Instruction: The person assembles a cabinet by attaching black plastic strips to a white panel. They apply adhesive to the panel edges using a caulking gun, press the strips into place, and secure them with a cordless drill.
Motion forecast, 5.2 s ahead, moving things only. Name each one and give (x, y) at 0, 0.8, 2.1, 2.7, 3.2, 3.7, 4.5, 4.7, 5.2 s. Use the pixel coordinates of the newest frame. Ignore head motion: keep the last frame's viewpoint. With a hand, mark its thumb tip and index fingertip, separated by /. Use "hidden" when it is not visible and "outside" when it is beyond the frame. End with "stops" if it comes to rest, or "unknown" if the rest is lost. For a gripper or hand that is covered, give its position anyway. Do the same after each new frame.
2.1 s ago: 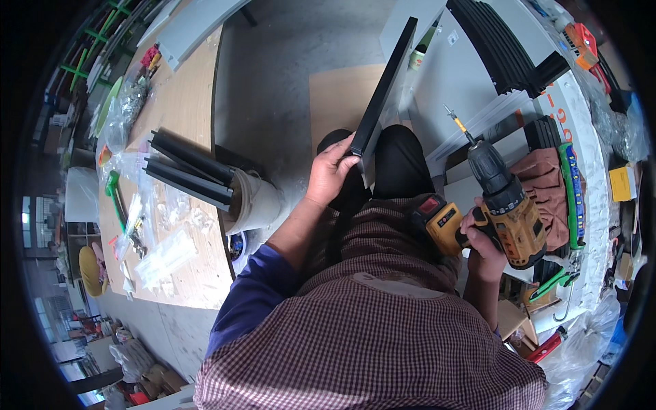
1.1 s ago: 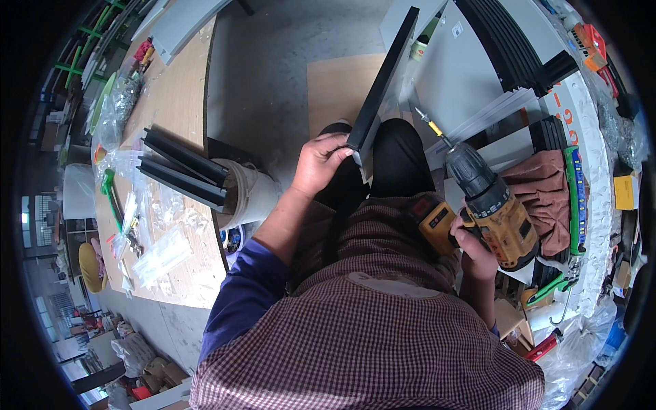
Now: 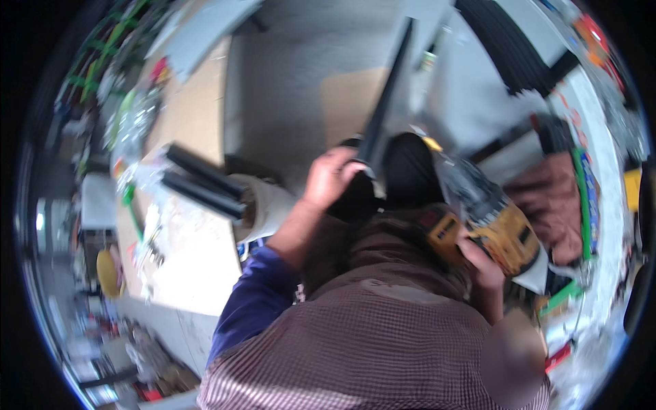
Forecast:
yellow and black cordless drill: (490, 217) (492, 186) (472, 217) (479, 185) (414, 185) (405, 190) (413, 199) (412, 201) (412, 204)
white panel with black edge strip: (387, 108) (386, 96) (391, 103) (385, 101) (376, 97) (372, 107) (377, 103) (374, 104) (370, 106)
left hand: (363, 165)/(356, 154) (368, 165)/(369, 146) (384, 124)/(369, 116) (363, 127)/(356, 124) (349, 126)/(339, 124) (349, 132)/(335, 130) (355, 128)/(350, 135) (355, 130)/(350, 137) (353, 133)/(347, 141)
right hand: (461, 241)/(460, 223) (485, 215)/(480, 193) (450, 249)/(461, 221) (473, 189)/(461, 177) (419, 199)/(418, 178) (412, 200)/(408, 178) (416, 201)/(412, 188) stops

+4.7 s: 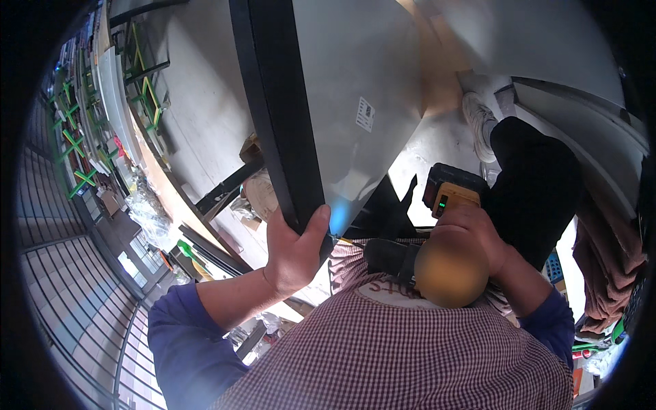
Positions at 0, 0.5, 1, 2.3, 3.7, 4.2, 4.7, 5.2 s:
yellow and black cordless drill: (433, 256) (432, 261) (431, 262) (439, 270) (442, 273) (441, 272) (440, 269) (443, 258)
white panel with black edge strip: (338, 108) (335, 110) (332, 112) (329, 113) (328, 116) (327, 116) (329, 110) (341, 119)
left hand: (324, 206)/(326, 201) (323, 209)/(324, 209) (322, 207)/(322, 203) (324, 208)/(324, 207) (324, 209)/(322, 206) (323, 207)/(322, 206) (325, 209)/(323, 203) (317, 200)/(323, 184)

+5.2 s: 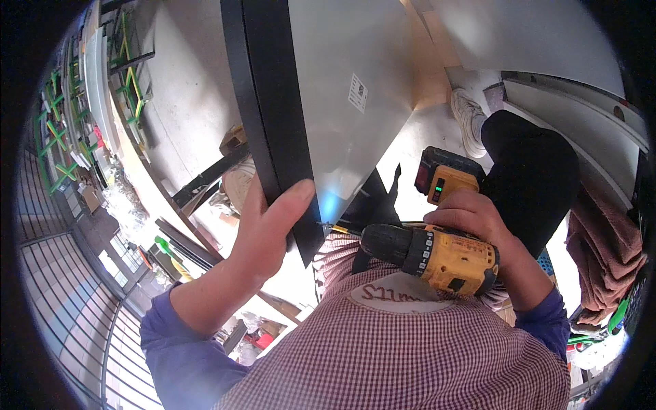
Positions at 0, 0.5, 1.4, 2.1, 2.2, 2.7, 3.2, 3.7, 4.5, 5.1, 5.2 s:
yellow and black cordless drill: (436, 251) (452, 268) (450, 276) (451, 278) (452, 278) (452, 276) (453, 278) (451, 274) (454, 229) (549, 213) (568, 238)
white panel with black edge strip: (330, 98) (329, 85) (315, 94) (311, 99) (311, 100) (312, 102) (312, 100) (312, 101) (337, 111) (327, 98) (332, 96)
left hand: (301, 185)/(307, 169) (324, 202)/(318, 182) (315, 206)/(313, 186) (311, 217)/(310, 193) (308, 218)/(311, 188) (312, 218)/(313, 209) (310, 213)/(313, 205) (310, 214)/(311, 200) (319, 163)/(298, 139) (332, 158)/(285, 102) (337, 156)/(289, 97)
right hand: (440, 244)/(428, 219) (455, 244)/(443, 230) (455, 250)/(444, 233) (454, 250)/(443, 234) (455, 250)/(443, 233) (454, 249)/(443, 235) (454, 250)/(443, 236) (454, 248)/(442, 232) (454, 231)/(445, 202) (509, 241)/(521, 199) (519, 272)/(536, 223)

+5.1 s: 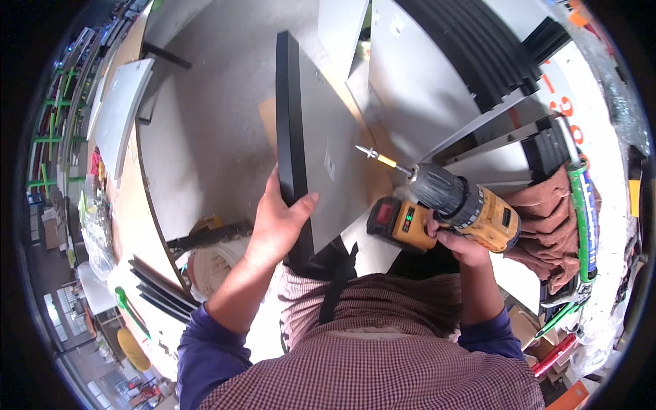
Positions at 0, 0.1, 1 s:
yellow and black cordless drill: (459, 208) (472, 207) (517, 264)
white panel with black edge strip: (316, 154) (319, 153) (397, 145)
left hand: (313, 194)/(284, 165) (315, 194)/(287, 161) (500, 172)/(510, 173)
right hand: (438, 239)/(436, 209) (450, 246)/(446, 210) (490, 298)/(490, 259)

